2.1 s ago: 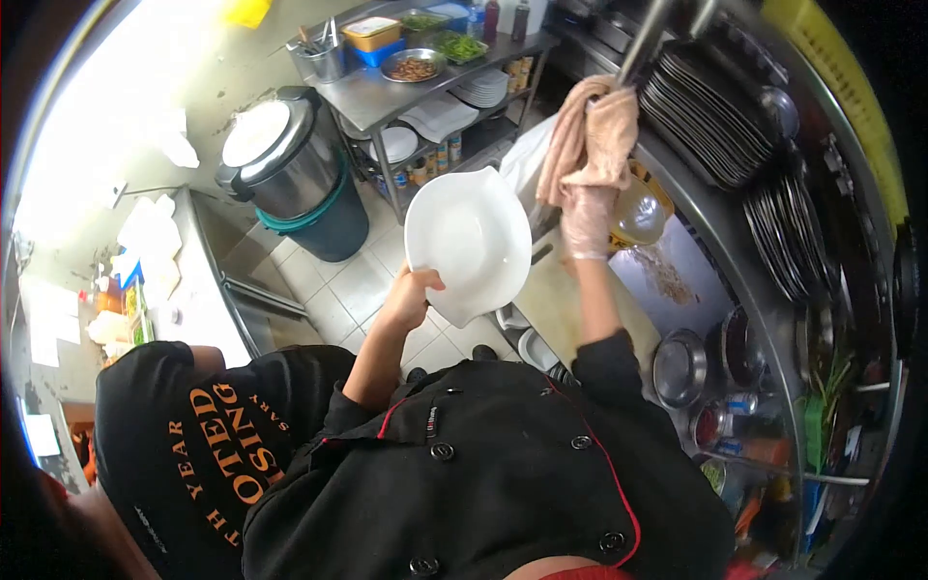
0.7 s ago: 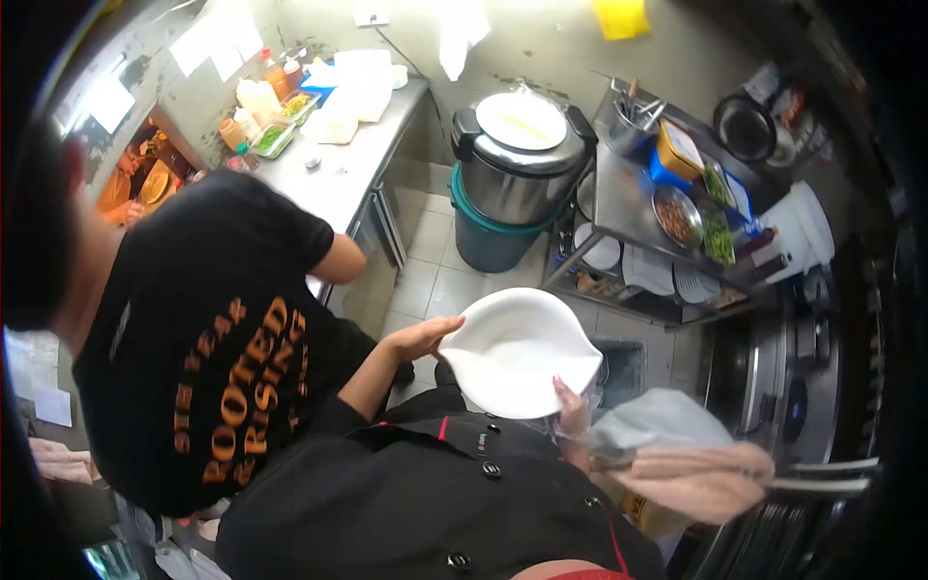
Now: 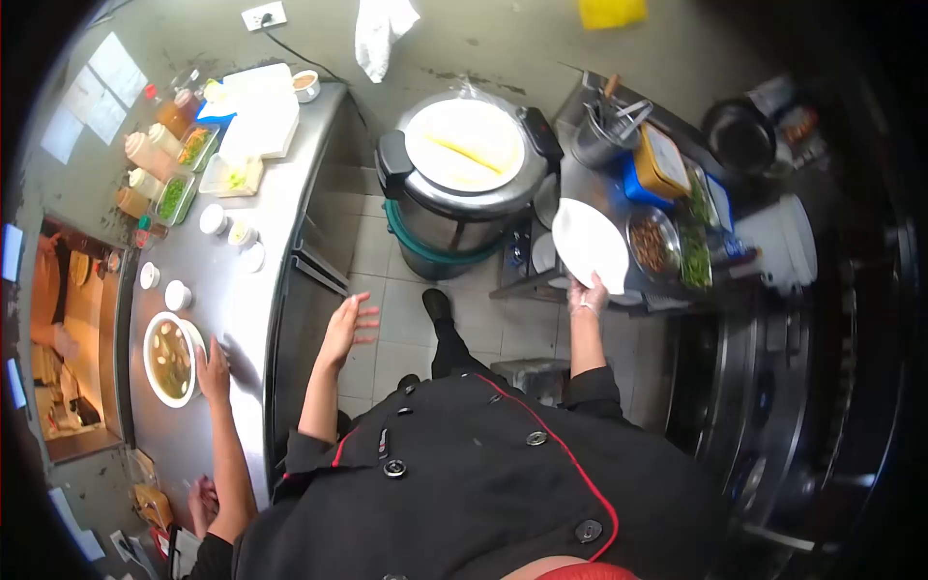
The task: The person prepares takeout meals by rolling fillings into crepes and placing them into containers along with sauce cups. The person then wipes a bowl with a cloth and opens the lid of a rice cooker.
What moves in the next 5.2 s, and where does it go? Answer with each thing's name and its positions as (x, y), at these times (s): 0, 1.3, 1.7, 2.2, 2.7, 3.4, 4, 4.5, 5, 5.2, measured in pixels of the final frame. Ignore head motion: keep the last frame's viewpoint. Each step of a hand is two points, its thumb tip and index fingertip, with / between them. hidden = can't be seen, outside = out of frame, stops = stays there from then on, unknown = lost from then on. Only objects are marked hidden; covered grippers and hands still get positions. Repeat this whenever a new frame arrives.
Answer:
white leaf-shaped bowl: (590, 245) hidden hidden hidden hidden (578, 181) (597, 228) (610, 262) (486, 199) (504, 221)
white plate with filled crepe: (464, 144) (463, 148) (363, 195) (251, 370) (221, 363) (217, 338) (217, 338) hidden hidden hidden
steel rice cooker lid: (467, 157) (467, 157) (467, 157) (467, 157) (467, 157) (467, 157) (470, 146) (576, 104) (565, 103) (560, 107)
clear plastic wrap: hidden (473, 87) (366, 115) (201, 313) (192, 309) (203, 285) (203, 285) hidden hidden hidden
left hand: (355, 295)/(368, 293) (439, 184)/(422, 173) (350, 265)/(330, 252) (300, 418)/(283, 423) (253, 408)/(242, 411) (300, 227)/(288, 214) (395, 137)/(382, 144) (578, 19)/(571, 7) (566, 14)/outside (547, 31)/(558, 5)
right hand: (593, 271)/(592, 264) (491, 92)/(486, 108) (382, 126)/(377, 128) (195, 334)/(214, 326) (192, 327)/(202, 320) (507, 149)/(511, 143) (603, 257)/(600, 261) (599, 293)/(597, 287) (523, 237)/(517, 227) (526, 264)/(522, 252)

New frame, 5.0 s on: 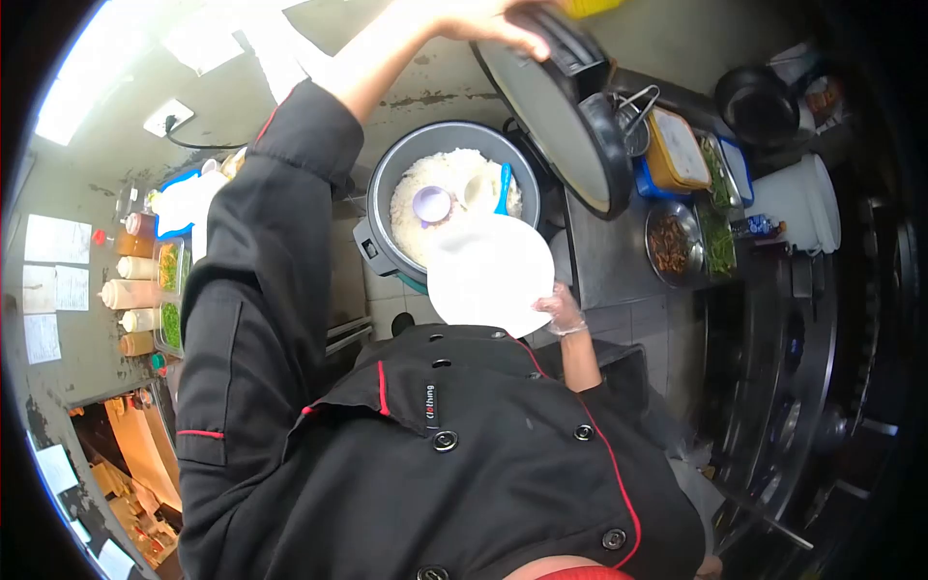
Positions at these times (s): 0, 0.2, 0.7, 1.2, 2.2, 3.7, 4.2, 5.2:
white leaf-shaped bowl: (490, 275) (514, 281) (619, 290) (606, 304) (613, 255) (613, 255) (613, 255) (599, 309)
steel rice cooker lid: (558, 123) (555, 126) (542, 143) (582, 116) (560, 145) (549, 148) (601, 122) (605, 123)
left hand: (545, 25)/outside (522, 54)/(527, 4) (483, 111)/(495, 35) (581, 7)/(585, 13) (525, 1)/(543, 13) (516, 1)/(535, 17) (662, 8)/(660, 25) (516, 248)/(511, 241)
right hand: (539, 305)/(529, 292) (546, 321)/(539, 307) (621, 339)/(620, 329) (612, 344)/(612, 334) (507, 252)/(535, 261) (560, 186)/(555, 178) (539, 212)/(547, 222) (609, 339)/(608, 333)

